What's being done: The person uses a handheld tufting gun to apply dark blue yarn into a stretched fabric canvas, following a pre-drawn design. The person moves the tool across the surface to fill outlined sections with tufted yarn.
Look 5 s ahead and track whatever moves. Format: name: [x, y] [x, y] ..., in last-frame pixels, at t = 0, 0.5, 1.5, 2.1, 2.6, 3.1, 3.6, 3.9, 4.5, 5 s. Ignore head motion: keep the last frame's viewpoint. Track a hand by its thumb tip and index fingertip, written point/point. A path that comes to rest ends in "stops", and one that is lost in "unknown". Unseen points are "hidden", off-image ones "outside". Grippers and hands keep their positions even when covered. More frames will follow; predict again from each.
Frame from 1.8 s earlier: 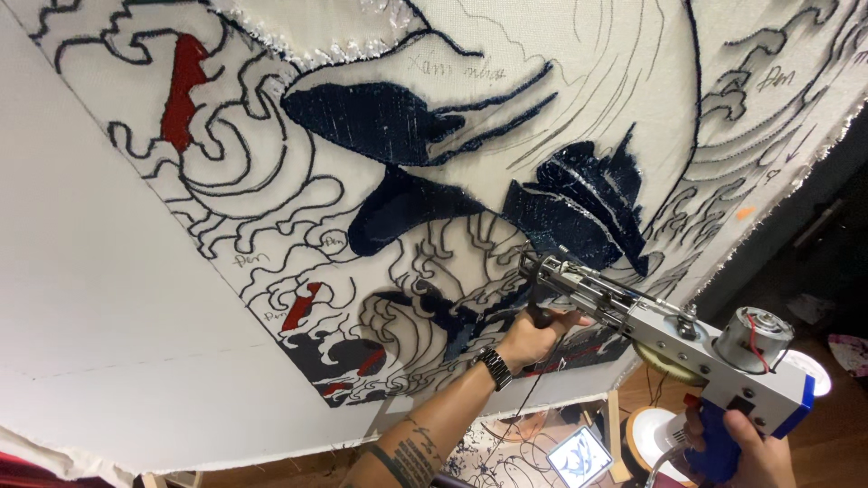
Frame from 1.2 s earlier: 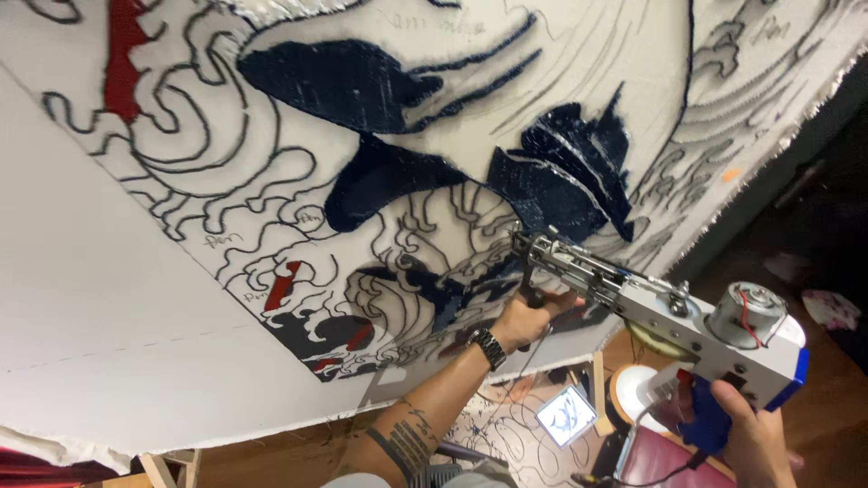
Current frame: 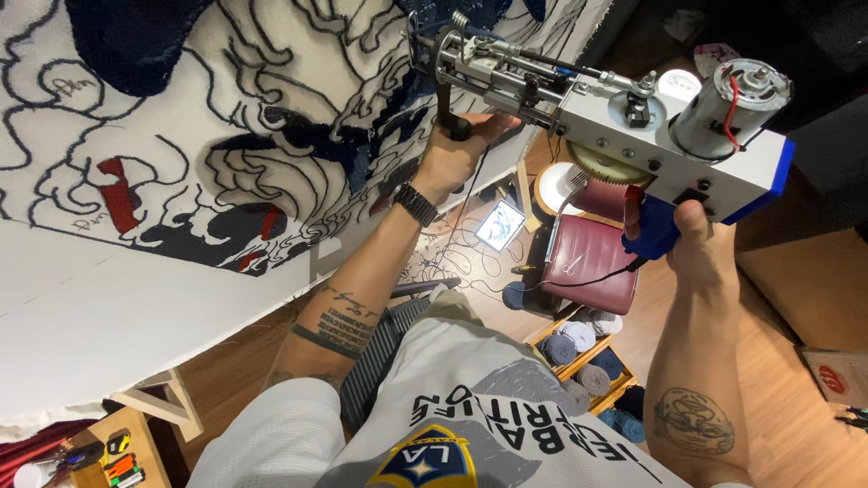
white and blue tufting gun: [617, 129] [619, 127] [578, 111] [577, 114] [595, 122] [609, 141] [628, 141] [630, 140] [618, 138] [609, 138]
left hand: [504, 121]/[513, 118] [508, 136]/[513, 121] [465, 94]/[466, 83] [465, 116]/[470, 96] [486, 119]/[488, 111] [518, 119]/[509, 112] [531, 118]/[528, 114] [531, 120]/[528, 114] [516, 124]/[517, 116] [504, 115]/[511, 111]
right hand: [690, 211]/[650, 168] [689, 212]/[654, 170] [590, 175]/[598, 185] [597, 182]/[600, 192] [613, 196]/[620, 206] [624, 215]/[627, 234] [644, 218]/[641, 233] [655, 212]/[646, 222] [655, 227]/[655, 210] [656, 217]/[642, 179]

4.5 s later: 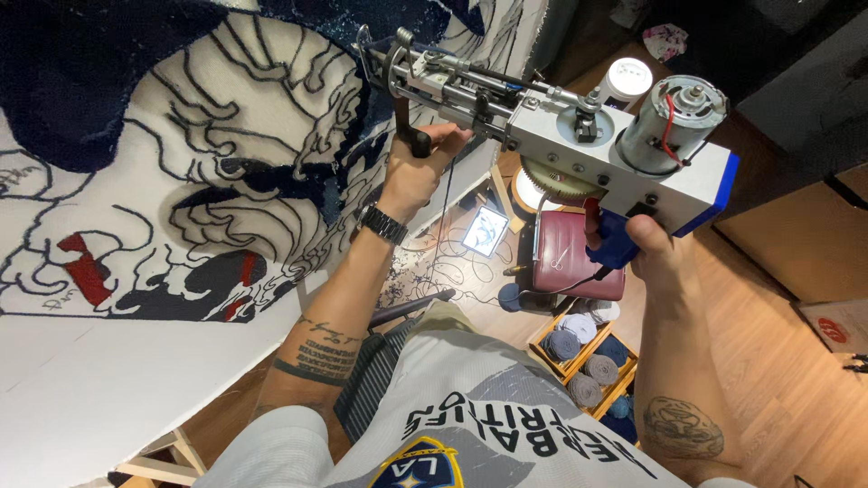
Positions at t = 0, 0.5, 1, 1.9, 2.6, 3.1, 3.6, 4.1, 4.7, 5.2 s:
white and blue tufting gun: [564, 140] [553, 142] [542, 140] [544, 141] [543, 143] [541, 143] [541, 142] [546, 138] [558, 137] [560, 138]
left hand: [465, 140]/[465, 132] [450, 133]/[458, 128] [439, 130]/[443, 133] [452, 134]/[447, 128] [451, 136]/[447, 132] [452, 136]/[444, 132] [448, 135]/[451, 131] [450, 134]/[456, 131] [483, 142]/[473, 142] [482, 139]/[473, 143]
right hand: [615, 220]/[613, 202] [608, 213]/[591, 177] [603, 205]/[582, 174] [611, 213]/[585, 212] [607, 212]/[584, 205] [601, 210]/[581, 205] [599, 210]/[585, 199] [611, 203]/[590, 179] [618, 197]/[603, 203] [614, 197]/[606, 197]

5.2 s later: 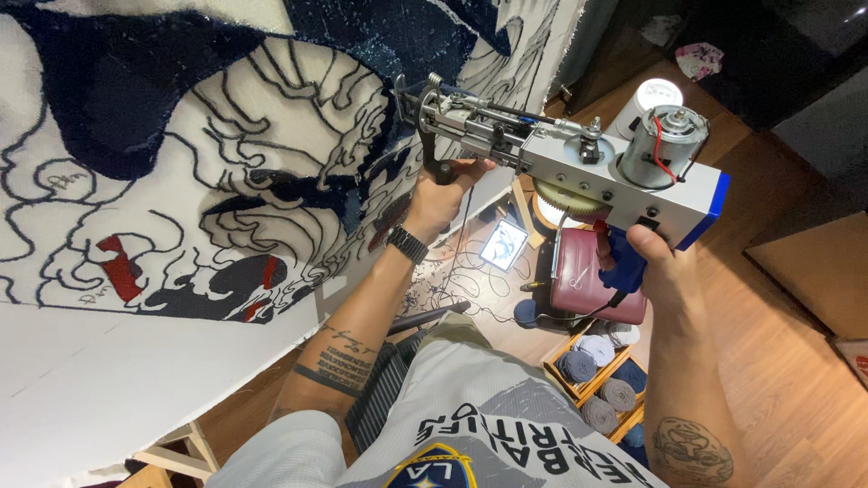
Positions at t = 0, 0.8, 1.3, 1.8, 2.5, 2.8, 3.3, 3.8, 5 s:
white and blue tufting gun: [572, 164] [565, 164] [533, 147] [478, 135] [464, 129] [463, 130] [455, 127] [449, 124] [422, 105]
left hand: [496, 161]/[488, 163] [492, 162]/[480, 163] [439, 153]/[444, 141] [389, 132]/[390, 127] [385, 124]/[390, 129] [383, 122]/[388, 130] [376, 121]/[381, 132] [373, 116]/[379, 131] [359, 97]/[354, 114]
right hand: [623, 226]/[616, 225] [622, 225]/[606, 227] [583, 217]/[571, 192] [502, 213]/[507, 213] [484, 202]/[491, 196] [489, 201]/[493, 195] [478, 197]/[484, 187] [473, 193]/[478, 183] [428, 187]/[437, 184]

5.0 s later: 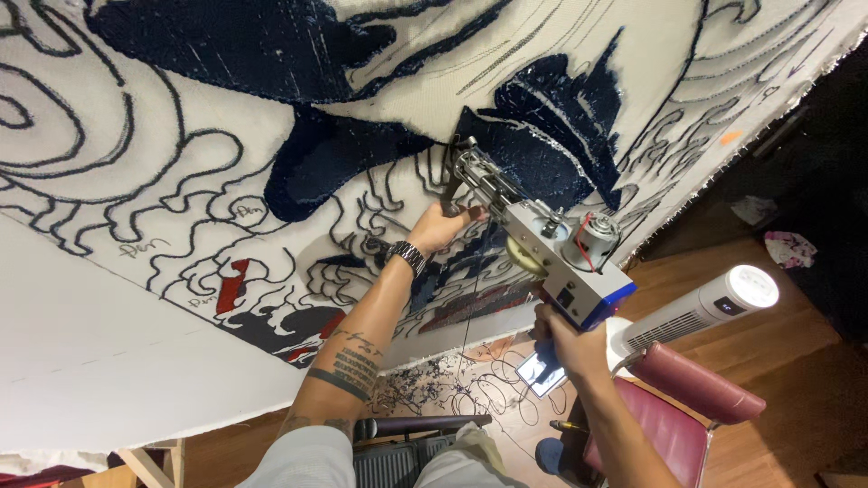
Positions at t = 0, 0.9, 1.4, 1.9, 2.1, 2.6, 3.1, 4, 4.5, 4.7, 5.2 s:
white and blue tufting gun: [545, 237] [536, 246] [534, 247] [531, 242] [533, 236] [537, 229] [542, 220] [563, 213] [613, 255] [626, 269] [653, 285]
left hand: [490, 213]/[478, 223] [470, 219]/[465, 224] [463, 214]/[459, 228] [456, 207]/[453, 221] [457, 203]/[456, 218] [456, 197]/[458, 210] [462, 183]/[461, 199] [501, 193]/[496, 177] [537, 219]/[539, 219] [542, 232]/[542, 230] [554, 238]/[552, 240]
right hand: [532, 310]/[540, 309] [538, 318]/[544, 322] [530, 320]/[528, 333] [522, 314]/[518, 332] [524, 310]/[519, 326] [527, 308]/[521, 319] [532, 300]/[529, 315] [550, 297]/[552, 309] [604, 345]/[611, 328] [608, 354]/[616, 339] [628, 366]/[642, 362]

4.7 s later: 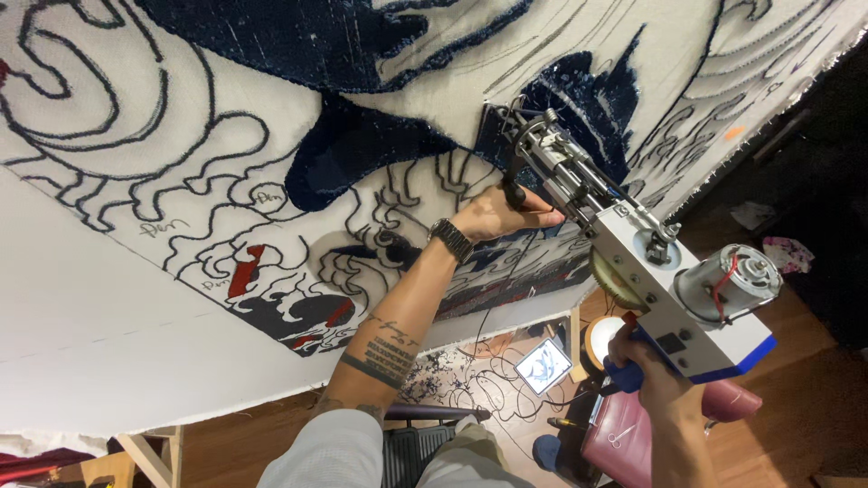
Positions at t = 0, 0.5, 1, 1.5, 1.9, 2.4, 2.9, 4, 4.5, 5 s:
white and blue tufting gun: [640, 258] [666, 274] [614, 271] [589, 256] [580, 246] [561, 225] [555, 218] [565, 194] [571, 183] [584, 190]
left hand: [559, 220]/[558, 219] [571, 226]/[567, 229] [541, 249]/[534, 249] [526, 247]/[519, 249] [522, 239]/[517, 240] [516, 207]/[509, 200] [509, 201]/[503, 195] [526, 181]/[518, 174] [526, 173]/[517, 167] [526, 176]/[523, 168]
right hand: [619, 340]/[628, 326] [639, 353]/[652, 348] [607, 355]/[609, 338] [584, 339]/[591, 320] [575, 323]/[583, 302] [555, 305]/[552, 304] [548, 297]/[548, 308] [556, 272]/[555, 283] [567, 264]/[566, 272] [581, 273]/[577, 278]

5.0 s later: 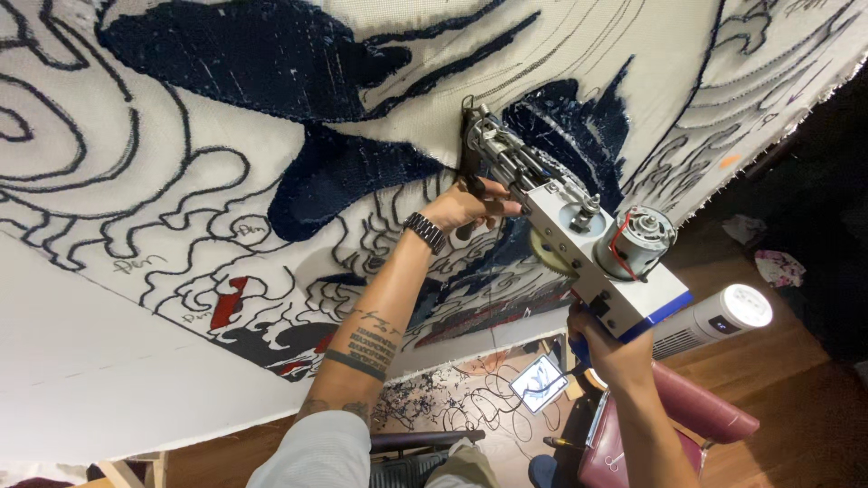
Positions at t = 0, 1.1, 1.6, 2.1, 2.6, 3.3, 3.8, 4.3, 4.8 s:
white and blue tufting gun: [574, 226] [605, 297] [586, 291] [576, 281] [560, 264] [545, 249] [553, 244] [557, 230] [566, 218]
left hand: [514, 209]/[511, 199] [535, 277]/[530, 279] [519, 285]/[516, 279] [513, 286]/[511, 278] [510, 268]/[510, 250] [497, 229]/[490, 224] [507, 229]/[501, 220] [505, 213]/[488, 199] [511, 209]/[509, 195]
right hand: [572, 315]/[568, 320] [603, 396]/[612, 379] [589, 387]/[594, 362] [582, 377]/[589, 351] [565, 357]/[566, 348] [547, 334]/[548, 337] [553, 329]/[555, 312] [559, 324]/[558, 306] [556, 318]/[554, 328]

